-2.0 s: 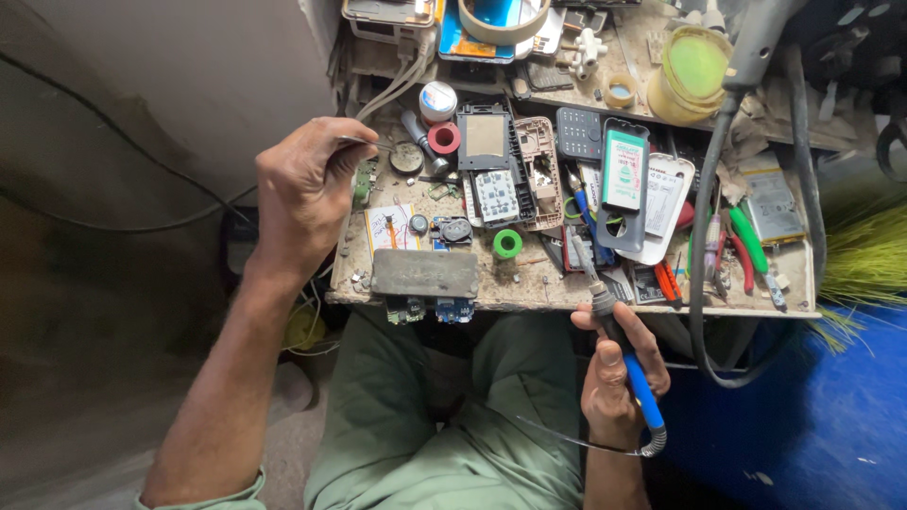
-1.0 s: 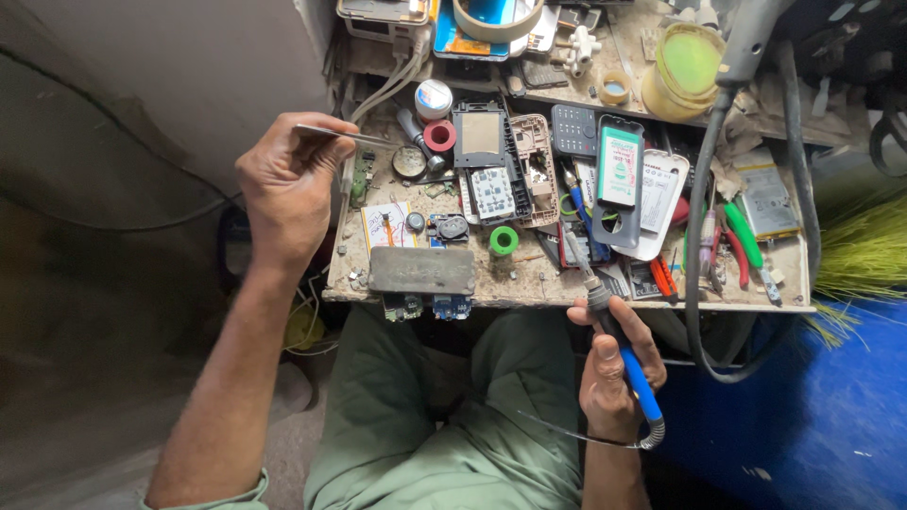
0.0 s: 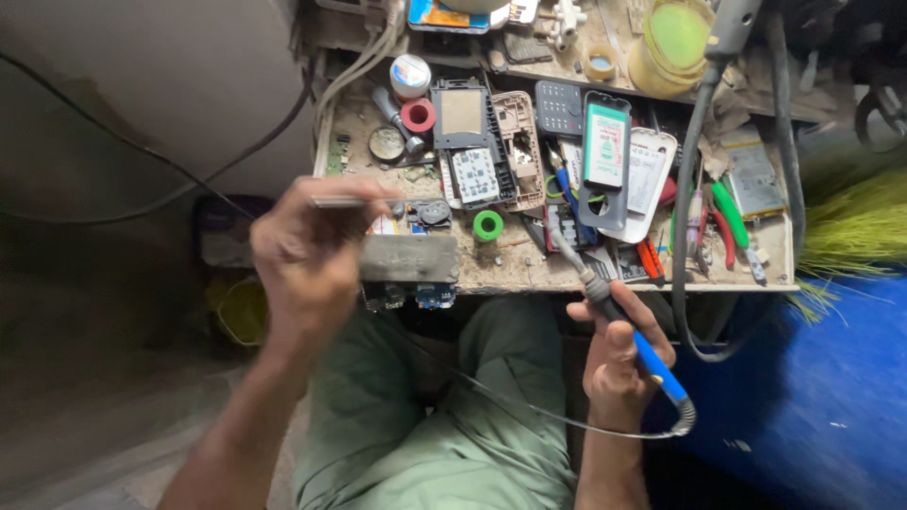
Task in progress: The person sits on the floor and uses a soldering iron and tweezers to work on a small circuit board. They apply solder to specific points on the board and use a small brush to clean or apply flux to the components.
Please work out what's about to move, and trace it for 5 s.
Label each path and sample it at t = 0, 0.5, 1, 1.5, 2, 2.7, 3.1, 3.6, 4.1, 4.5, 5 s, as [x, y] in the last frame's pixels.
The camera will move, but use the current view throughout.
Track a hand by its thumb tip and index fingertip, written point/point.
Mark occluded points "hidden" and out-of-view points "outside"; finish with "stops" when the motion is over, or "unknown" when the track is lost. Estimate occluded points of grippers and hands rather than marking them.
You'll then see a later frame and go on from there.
blue-handled soldering iron: [624, 323] [619, 325] [611, 325] [612, 324] [614, 324] [609, 324] [605, 326] [605, 327] [604, 325] stops
metal tweezers: [366, 201] [462, 281] stops
left hand: [381, 211]/[371, 196] [453, 282]/[458, 273] stops
right hand: [621, 336]/[618, 286] [594, 314]/[593, 291] [586, 310]/[586, 290] [585, 309]/[586, 290] [591, 310]/[589, 290] [583, 309]/[583, 292] stops

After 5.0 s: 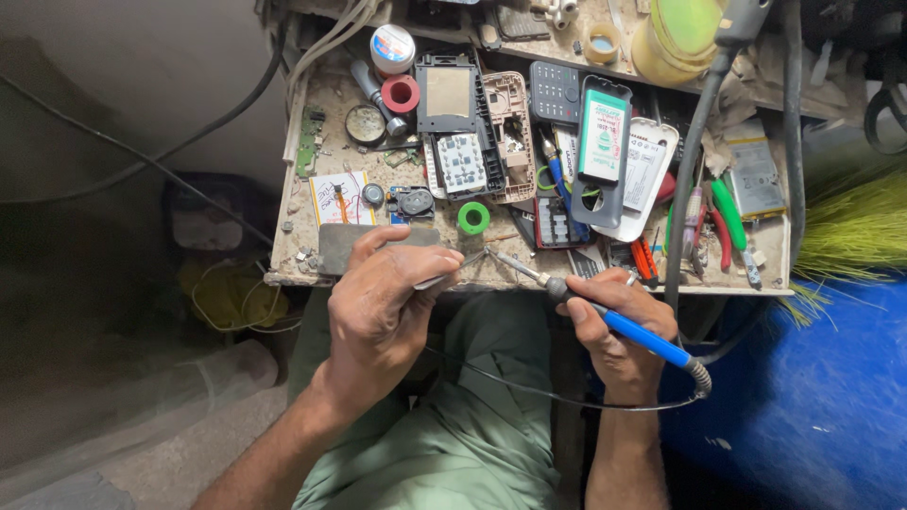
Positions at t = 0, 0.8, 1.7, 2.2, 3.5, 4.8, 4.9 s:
blue-handled soldering iron: [598, 312] [611, 313] [611, 312] [614, 320] [596, 310] [598, 317] [612, 328]
right hand: [570, 301]/[574, 279] [583, 300]/[584, 277] [585, 299]/[586, 275] [590, 306]/[588, 286] [569, 292]/[575, 267] [576, 300]/[581, 278] [590, 310]/[590, 289]

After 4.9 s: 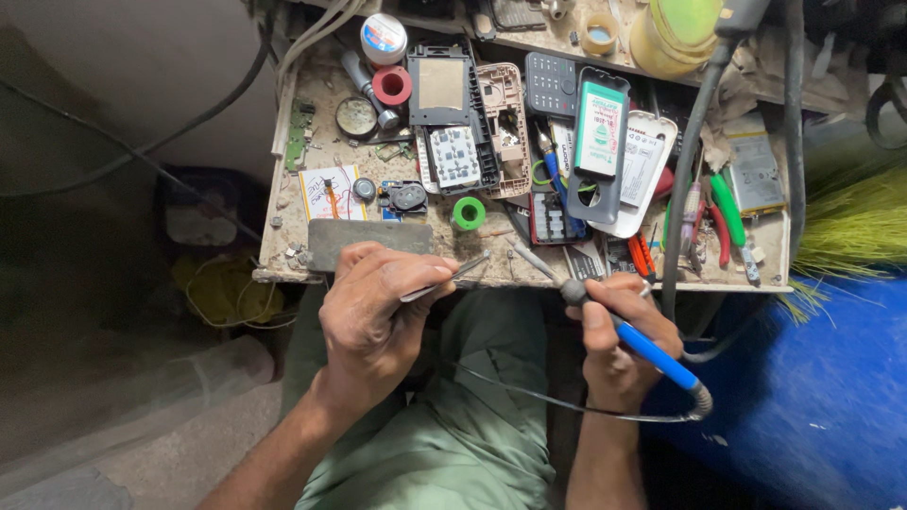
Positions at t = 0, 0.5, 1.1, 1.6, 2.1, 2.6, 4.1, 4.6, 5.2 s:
blue-handled soldering iron: [612, 323] [616, 328] [623, 320] [622, 320] [623, 320] [624, 321] [596, 328] stops
metal tweezers: [445, 278] [446, 279] [280, 89] [290, 94] [283, 92] [278, 95] [443, 277] stops
left hand: [447, 279]/[442, 272] [454, 280]/[444, 274] [296, 92]/[282, 77] [298, 96]/[290, 84] [296, 98]/[283, 84] [290, 96]/[283, 88] [443, 283]/[443, 273] stops
right hand: [591, 304]/[590, 283] [596, 310]/[594, 293] [606, 307]/[602, 283] [603, 307]/[599, 285] [602, 308]/[599, 285] [605, 311]/[601, 287] [574, 315]/[576, 294] [568, 314]/[572, 295] [565, 316]/[572, 294]

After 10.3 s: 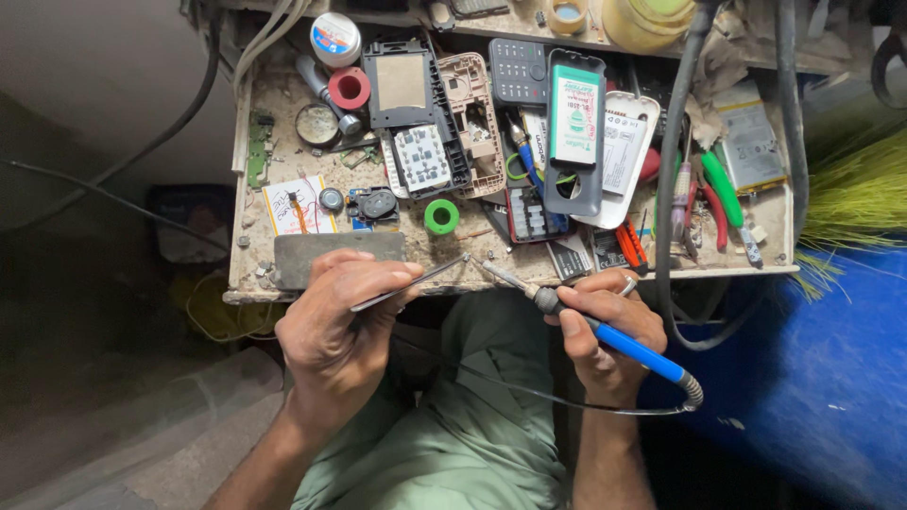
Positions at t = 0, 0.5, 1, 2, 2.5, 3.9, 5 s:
metal tweezers: [410, 283] [388, 291] [226, 121] [225, 115] [228, 111] [213, 111] [416, 285]
left hand: [411, 286]/[402, 278] [388, 284]/[370, 276] [236, 126]/[217, 111] [238, 120]/[222, 107] [235, 117]/[218, 103] [229, 116]/[214, 103] [418, 289]/[409, 281]

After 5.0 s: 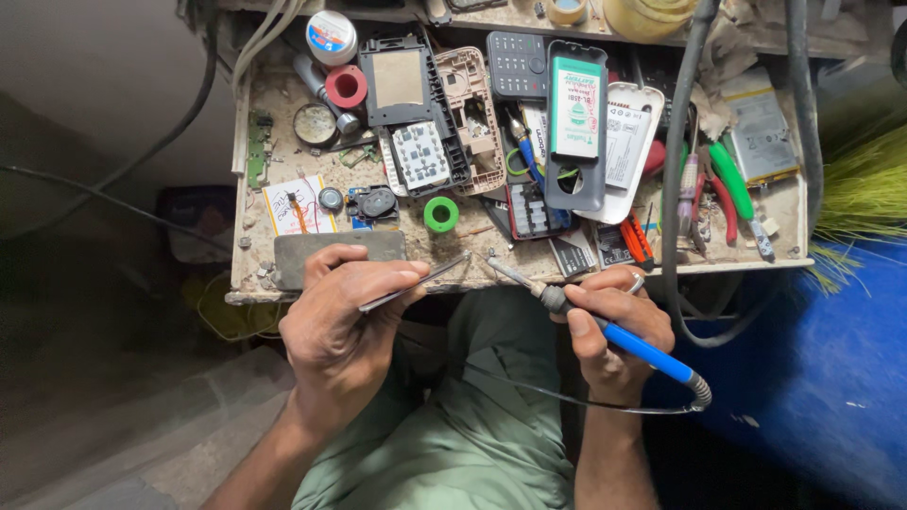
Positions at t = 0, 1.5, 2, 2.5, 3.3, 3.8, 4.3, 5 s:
right hand: [570, 311]/[571, 288] [553, 314]/[560, 292] stops

